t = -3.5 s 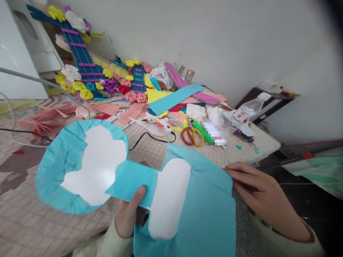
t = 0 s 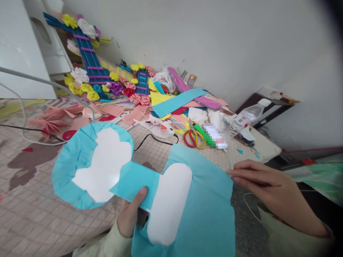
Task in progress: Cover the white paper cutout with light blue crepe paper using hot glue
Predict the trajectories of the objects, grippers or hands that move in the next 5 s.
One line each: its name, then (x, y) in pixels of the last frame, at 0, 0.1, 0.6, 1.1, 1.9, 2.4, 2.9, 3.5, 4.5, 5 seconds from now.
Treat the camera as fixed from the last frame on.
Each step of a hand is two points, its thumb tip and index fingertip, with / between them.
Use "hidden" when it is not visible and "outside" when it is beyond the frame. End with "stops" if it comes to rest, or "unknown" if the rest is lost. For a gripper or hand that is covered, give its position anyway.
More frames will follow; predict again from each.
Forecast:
white cutout covered with light blue crepe paper: (139, 186) (139, 186) (128, 183) (121, 184) (119, 183) (120, 183) (122, 183) (118, 183) stops
left hand: (145, 183)/(140, 176) (143, 183)/(139, 176) (135, 181)/(129, 174) (129, 182)/(122, 174) (125, 181)/(121, 174) (125, 181)/(120, 173) (124, 182)/(125, 175) (126, 183)/(127, 176) (126, 182)/(125, 173) (126, 183)/(127, 177)
right hand: (234, 179)/(226, 177) (234, 180)/(226, 177) (185, 150)/(183, 150) (160, 160)/(167, 163) (180, 139)/(168, 160) (189, 150)/(169, 176) unknown

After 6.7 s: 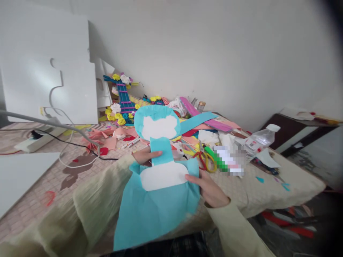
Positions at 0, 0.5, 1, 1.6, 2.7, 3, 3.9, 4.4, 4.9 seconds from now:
white cutout covered with light blue crepe paper: (161, 151) (150, 119) (143, 131) (138, 132) (146, 128) (148, 129) (151, 129) (147, 128) (147, 129)
left hand: (162, 149)/(161, 145) (154, 152)/(150, 144) (146, 151)/(146, 149) (145, 151)/(131, 148) (147, 153)/(136, 145) (148, 155)/(138, 146) (151, 157)/(143, 147) unknown
right hand: (187, 175)/(182, 164) (157, 139)/(160, 135) (152, 149)/(154, 143) (162, 148)/(155, 143) unknown

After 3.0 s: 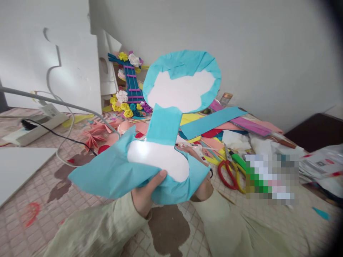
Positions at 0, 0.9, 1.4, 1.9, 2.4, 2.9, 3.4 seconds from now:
white cutout covered with light blue crepe paper: (163, 128) (170, 131) (164, 129) (163, 129) (164, 128) (156, 128) (158, 126)
white hot glue gun: (195, 149) (195, 149) (195, 149) (195, 149) (195, 149) (213, 138) (219, 148)
left hand: (163, 169)/(148, 151) (169, 174)/(155, 154) unknown
right hand: (177, 152)/(172, 152) (195, 172)/(179, 155) (194, 173)/(177, 148) (206, 168)/(178, 147) (204, 142)/(200, 152) (211, 141)/(208, 144) (211, 158)/(204, 155)

